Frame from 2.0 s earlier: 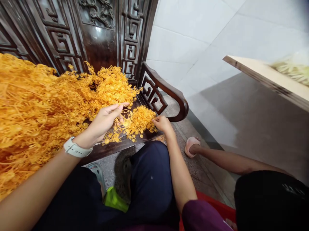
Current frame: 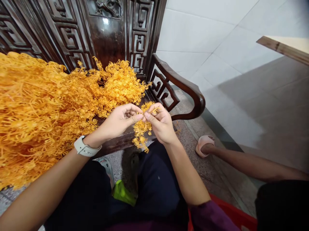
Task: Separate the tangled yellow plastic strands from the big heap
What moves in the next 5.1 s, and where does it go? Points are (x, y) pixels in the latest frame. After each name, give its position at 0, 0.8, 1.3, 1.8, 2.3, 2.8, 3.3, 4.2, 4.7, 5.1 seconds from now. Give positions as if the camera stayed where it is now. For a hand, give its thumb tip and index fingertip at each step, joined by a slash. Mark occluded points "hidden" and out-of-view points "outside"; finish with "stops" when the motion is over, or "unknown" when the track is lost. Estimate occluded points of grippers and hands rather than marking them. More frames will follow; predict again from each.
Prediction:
yellow plastic branching sprig: (142, 128) (146, 132) (163, 129) (162, 125) (159, 120) (149, 118) (148, 119) (161, 136) (159, 120) (156, 117)
left hand: (146, 117)/(143, 116) (138, 116)/(135, 123) (145, 117)/(139, 125) (144, 130)/(143, 129) (156, 121)/(151, 122) (147, 112)/(143, 113) (148, 116)/(142, 115) (147, 114)/(141, 119) (141, 125)/(141, 124) (148, 117)/(146, 118)
right hand: (144, 115)/(149, 113) (141, 119)/(144, 122) (163, 106)/(166, 113) (166, 107)/(164, 113) (161, 106)/(159, 110) (147, 111)/(152, 98) (144, 116)/(144, 118) (150, 120)/(152, 124) (153, 112)/(156, 115) (151, 110)/(154, 113)

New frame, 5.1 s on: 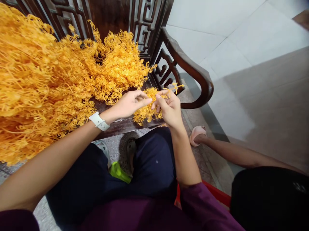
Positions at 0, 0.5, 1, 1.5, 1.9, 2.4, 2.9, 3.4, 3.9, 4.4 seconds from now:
yellow plastic branching sprig: (160, 101) (150, 102) (149, 101) (153, 100) (154, 100) (151, 100) (160, 100) (144, 107) (142, 110) (143, 112)
left hand: (152, 100)/(149, 102) (149, 91)/(138, 92) (145, 95)/(140, 93) (146, 93)/(143, 96) (152, 100)/(146, 97) (144, 91)/(137, 101) (136, 83)/(133, 91) (145, 94)/(143, 98) (146, 87)/(137, 100) (145, 86)/(140, 98)
right hand: (156, 93)/(158, 96) (142, 101)/(144, 98) (140, 102)/(146, 103) (145, 99)/(149, 100) (148, 99)/(144, 97) (149, 94)/(149, 100) (174, 87)/(167, 99) (149, 96)/(146, 92) (142, 102)/(143, 105) (145, 97)/(145, 104)

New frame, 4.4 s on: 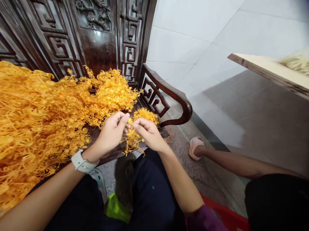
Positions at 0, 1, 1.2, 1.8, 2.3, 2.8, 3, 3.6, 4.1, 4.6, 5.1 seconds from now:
yellow plastic branching sprig: (132, 138) (138, 147) (139, 150) (137, 141) (138, 138) (137, 133) (135, 134) (139, 134) (140, 137) (135, 137) (136, 137)
left hand: (131, 115)/(129, 125) (143, 137)/(135, 133) (142, 140)/(134, 136) (130, 136)/(131, 137) (130, 134)/(130, 136) (139, 119)/(136, 132) (141, 127)/(134, 131) (135, 122)/(132, 124) (138, 125)/(137, 126) (136, 129)/(130, 138) (132, 128)/(126, 135)
right hand: (132, 125)/(133, 130) (137, 135)/(137, 136) (141, 134)/(140, 136) (142, 122)/(141, 124) (143, 121)/(143, 123) (139, 125)/(140, 122) (139, 124)/(140, 123) (136, 124)/(140, 129) (138, 126)/(139, 129) (135, 133)/(139, 139) (140, 128)/(145, 133)

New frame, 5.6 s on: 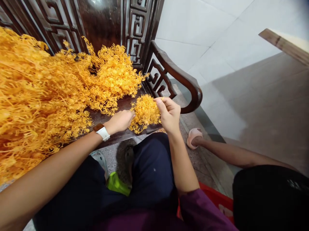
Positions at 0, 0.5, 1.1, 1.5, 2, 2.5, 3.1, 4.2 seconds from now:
yellow plastic branching sprig: (147, 114) (146, 114) (141, 115) (134, 134) (125, 114) (134, 115) (135, 119) (123, 114)
left hand: (134, 116)/(132, 120) (144, 98)/(146, 106) (146, 105)/(145, 109) (151, 113)/(148, 119) (132, 91)/(134, 96) (141, 99)/(138, 106) (145, 98)/(139, 107) (130, 88)/(128, 95)
right hand: (157, 99)/(154, 103) (151, 109)/(149, 97) (149, 108)/(155, 102) (153, 119)/(160, 112) (147, 106)/(148, 105) (145, 104)/(141, 106) (148, 106)/(146, 108) (148, 100)/(149, 101)

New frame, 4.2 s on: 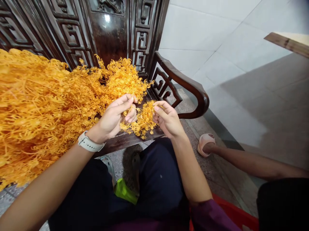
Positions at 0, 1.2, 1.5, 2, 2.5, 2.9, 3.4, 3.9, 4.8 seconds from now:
yellow plastic branching sprig: (130, 121) (133, 126) (131, 130) (137, 131) (136, 130) (127, 127) (132, 127) (130, 133) (136, 123)
left hand: (137, 98)/(135, 103) (149, 111)/(148, 109) (151, 114)/(146, 110) (152, 116)/(145, 125) (150, 118)/(148, 126) (136, 101)/(139, 104) (136, 102)/(135, 104) (150, 112)/(145, 113) (141, 121)/(145, 125)
right hand: (154, 107)/(154, 107) (152, 112)/(156, 111) (152, 112)/(159, 112) (153, 113)/(155, 116) (159, 110)/(160, 109) (149, 123)/(149, 121) (134, 132)/(136, 120) (151, 111)/(153, 112) (153, 112)/(151, 117)

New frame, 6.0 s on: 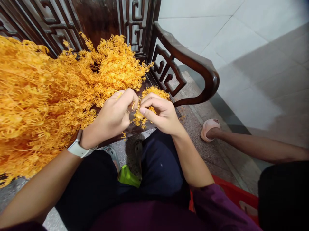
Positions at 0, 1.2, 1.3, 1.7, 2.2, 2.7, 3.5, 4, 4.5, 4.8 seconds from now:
yellow plastic branching sprig: (136, 117) (134, 125) (133, 125) (130, 132) (135, 129) (135, 142) (140, 119) (140, 117) (134, 112) (135, 112)
left hand: (127, 108)/(134, 110) (134, 106)/(132, 108) (135, 104)/(130, 105) (139, 101)/(128, 100) (141, 103)/(132, 101) (143, 115)/(140, 114) (143, 99)/(136, 96) (141, 94)/(131, 92) (140, 96)/(128, 90) (137, 95)/(126, 91)
right hand: (140, 111)/(141, 114) (151, 91)/(154, 97) (151, 92)/(154, 97) (157, 92)/(161, 96) (145, 104)/(143, 105) (177, 82)/(173, 85) (171, 97)/(168, 98) (152, 103)/(153, 103) (132, 107)/(136, 105) (137, 104)/(142, 95)

